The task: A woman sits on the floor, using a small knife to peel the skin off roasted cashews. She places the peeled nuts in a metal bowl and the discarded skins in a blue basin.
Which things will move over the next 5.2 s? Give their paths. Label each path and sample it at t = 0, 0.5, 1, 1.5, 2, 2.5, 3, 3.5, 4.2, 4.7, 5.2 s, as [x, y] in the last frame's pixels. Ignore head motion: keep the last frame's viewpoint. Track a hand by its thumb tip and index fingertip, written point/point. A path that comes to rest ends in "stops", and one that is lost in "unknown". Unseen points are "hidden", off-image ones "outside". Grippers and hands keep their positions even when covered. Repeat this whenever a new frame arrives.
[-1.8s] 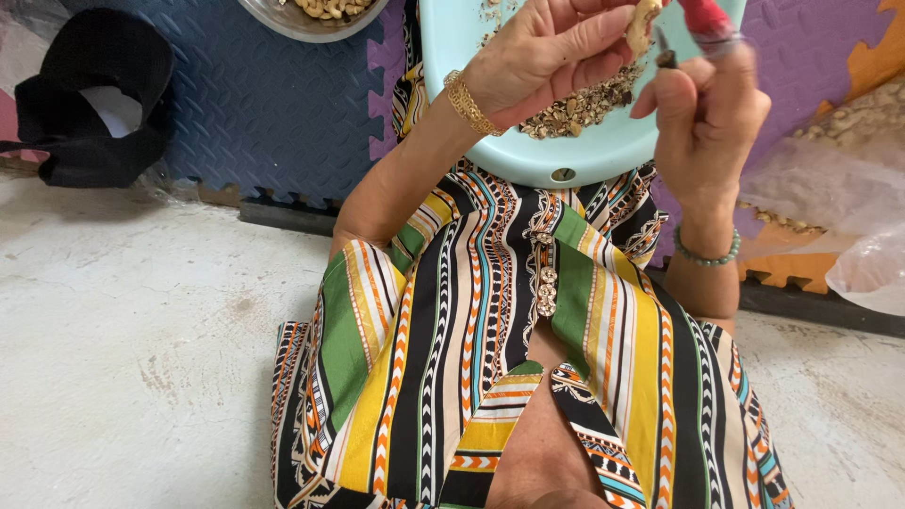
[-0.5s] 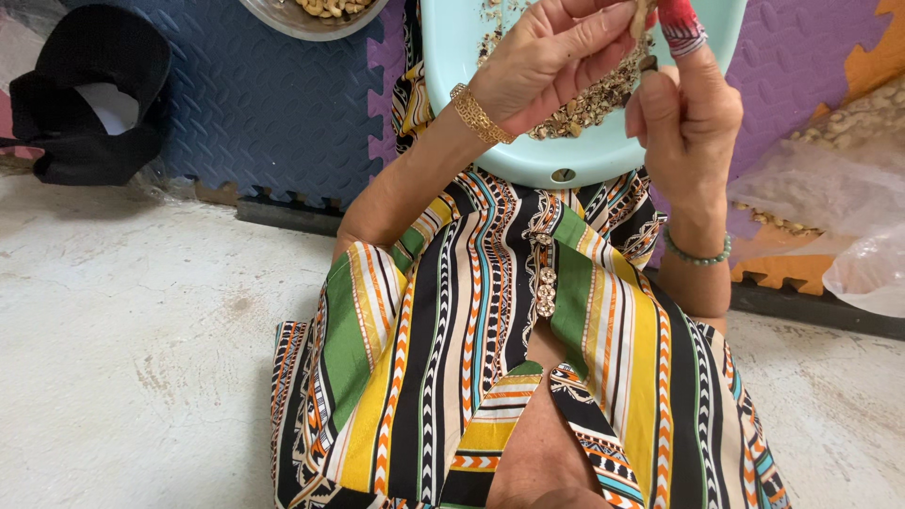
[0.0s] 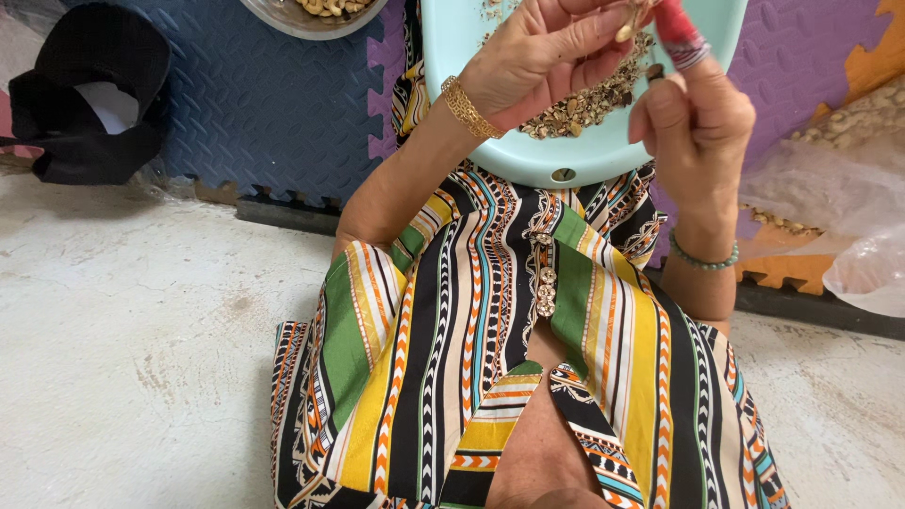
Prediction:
small paring knife: [655, 71] [642, 67] [647, 65] [647, 49] [681, 47] [652, 63] [665, 66] [646, 64] [651, 58] [653, 52] [653, 59]
left hand: [612, 22]/[639, 3] [617, 29]/outside [623, 34]/[640, 0] [616, 32]/outside [607, 35]/[631, 6] [629, 56]/outside [625, 47]/outside [622, 41]/outside [625, 40]/[653, 3] [629, 33]/[632, 40] [620, 32]/[648, 19]
right hand: [659, 75]/[675, 6] [650, 75]/[669, 9] [655, 68]/[671, 8] [651, 66]/[663, 22] [689, 55]/[678, 25] [656, 70]/[672, 8] [665, 71]/[676, 10] [654, 72]/[671, 9] [656, 74]/[672, 14] [660, 70]/[673, 11] [662, 66]/[670, 11]

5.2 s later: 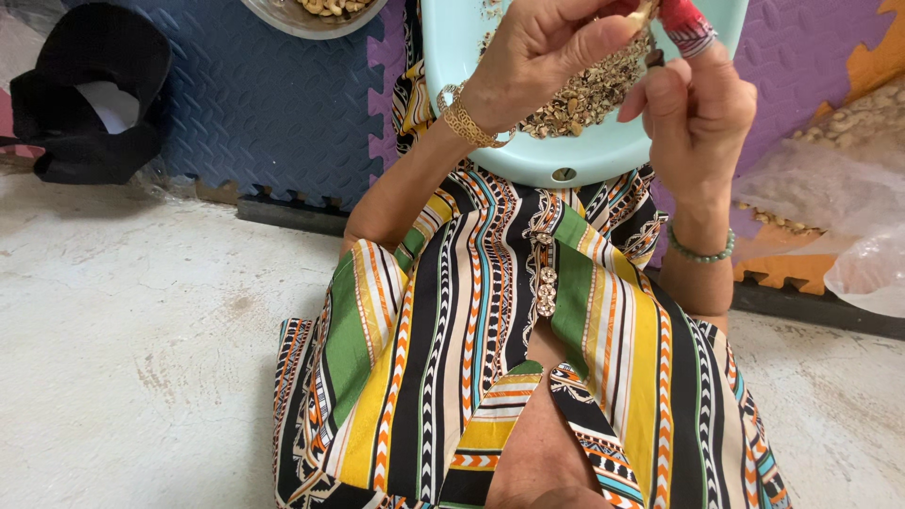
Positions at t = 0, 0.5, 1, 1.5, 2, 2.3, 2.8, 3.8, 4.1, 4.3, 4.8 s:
small paring knife: [655, 57] [657, 46] [660, 38] [694, 36] [661, 49] [659, 48] [658, 51] [682, 34] [668, 37] [655, 42] [658, 37]
left hand: [622, 29]/[650, 16] [627, 31]/[639, 35] [631, 19]/[652, 6] [626, 17]/[657, 7] [623, 17]/[655, 4] [619, 15]/[647, 6] [622, 19]/[647, 2] [631, 19]/[663, 6] [621, 3]/[644, 2] stops
right hand: [664, 63]/[672, 8] [662, 60]/[673, 4] [666, 55]/[677, 4] [700, 41]/[695, 10] [668, 60]/[676, 3] [667, 58]/[672, 2] [668, 59]/outside [687, 39]/[685, 15] [671, 48]/[677, 5] [661, 53]/outside [660, 54]/outside

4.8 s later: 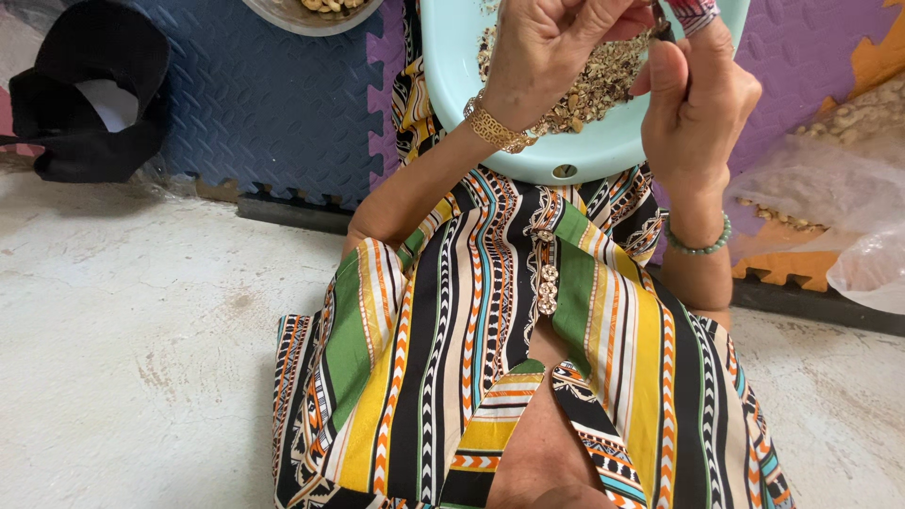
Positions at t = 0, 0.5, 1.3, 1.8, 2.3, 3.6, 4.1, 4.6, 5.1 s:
left hand: outside [638, 3]/[625, 27] [624, 8]/[644, 2] [626, 9]/outside [624, 4]/outside [625, 8]/outside [621, 5]/[615, 8] [624, 6]/[608, 17] [630, 12]/outside
right hand: [664, 49]/outside [685, 40]/outside [677, 58]/outside [666, 57]/[665, 10] [671, 50]/[668, 6] [668, 45]/[663, 1] [661, 50]/outside [662, 52]/outside [661, 51]/[667, 1]

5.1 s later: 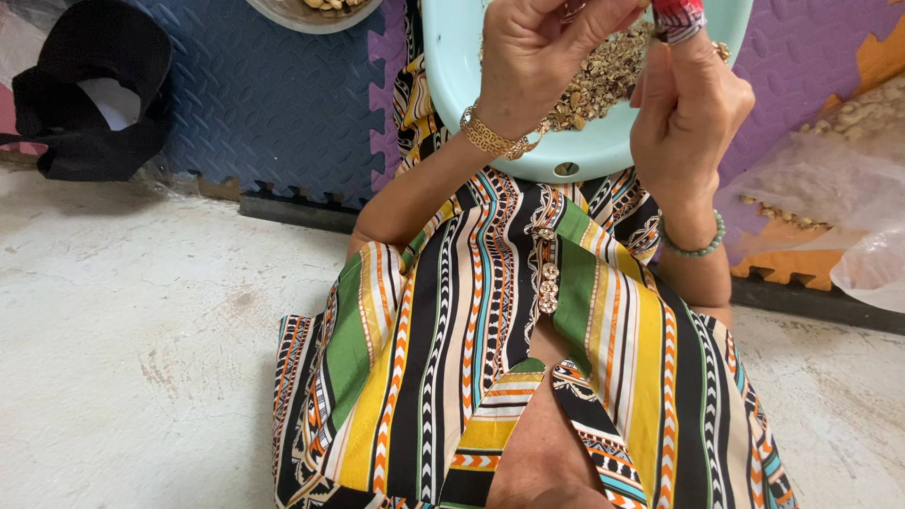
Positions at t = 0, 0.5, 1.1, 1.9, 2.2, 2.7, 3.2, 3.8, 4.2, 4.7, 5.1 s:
small paring knife: [659, 35] [662, 41] [646, 50] [652, 45] [656, 41] [654, 41] [661, 37] [659, 56] [651, 52] [652, 47] [652, 40]
left hand: [631, 9]/outside [612, 4]/[626, 5] [604, 1]/outside [610, 5]/outside stops
right hand: [663, 48]/outside [667, 43]/outside [657, 59]/[656, 4] [658, 57]/[650, 13] [659, 48]/[656, 1] [659, 51]/[660, 1] [670, 43]/[668, 15] [666, 65]/[685, 3] [658, 57]/[654, 9] stops

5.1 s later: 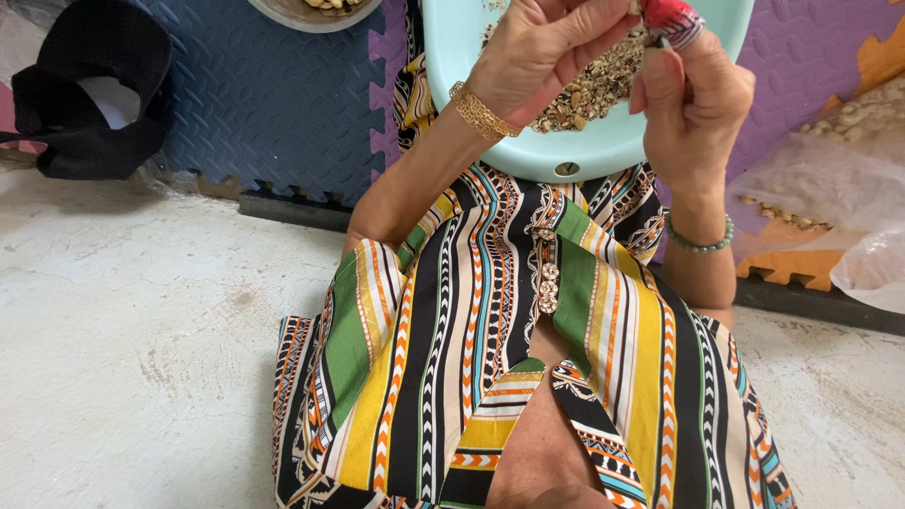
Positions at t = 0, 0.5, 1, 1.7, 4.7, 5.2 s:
small paring knife: [652, 40] [681, 48] [679, 38] [645, 43] [677, 50] [650, 47]
roasted cashew: hidden hidden hidden hidden outside [638, 28]
left hand: [612, 7]/outside [612, 4]/[639, 1] [603, 1]/outside [619, 1]/outside outside [623, 33]/[638, 6]
right hand: [657, 46]/[650, 12] [693, 49]/[676, 9] [684, 45]/outside [649, 51]/outside [683, 47]/[665, 9] [654, 54]/[651, 19]

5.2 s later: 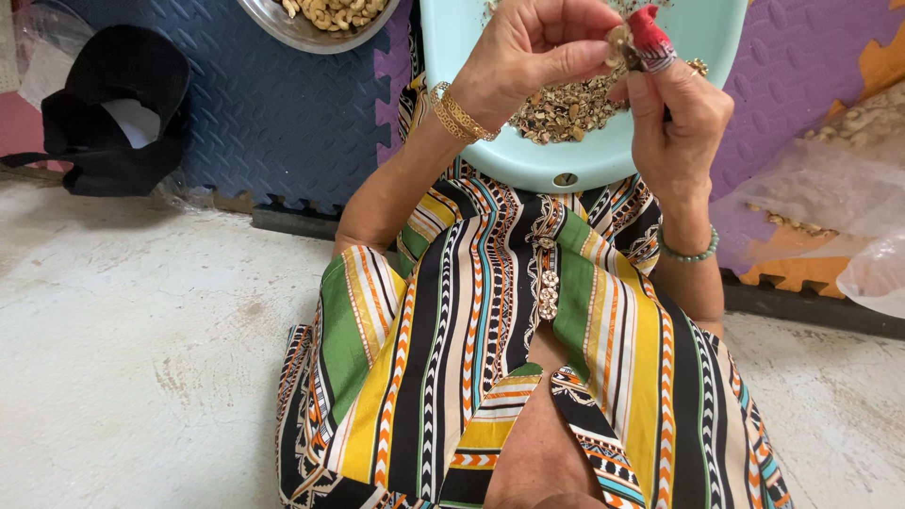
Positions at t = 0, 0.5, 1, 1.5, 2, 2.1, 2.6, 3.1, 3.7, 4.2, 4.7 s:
small paring knife: [633, 64] [642, 68] [668, 58] [644, 71] [640, 71] [644, 73] [648, 70] [646, 68] [636, 58] [648, 43] [648, 37]
roasted cashew: [619, 47] [625, 58] [626, 21] [616, 15] [625, 25] [627, 26] [631, 26] [628, 23] [636, 25] [632, 24] [632, 15]
left hand: [605, 52]/[619, 26] [614, 65]/[629, 36] [605, 32]/[625, 5] [611, 36]/[626, 5] [613, 52]/[636, 1] [611, 52]/[635, 0] [619, 58]/[630, 6] [614, 52]/outside [618, 53]/outside [621, 51]/[632, 6] [617, 32]/[618, 2]
right hand: [637, 70]/[633, 37] [651, 72]/[648, 33] [675, 66]/[702, 2] [654, 76]/[664, 14] [650, 75]/[647, 18] [656, 77]/[643, 30] [658, 73]/[651, 17] [659, 69]/[663, 10] [645, 66]/[668, 6] [658, 55]/[653, 16] [657, 52]/[655, 6]

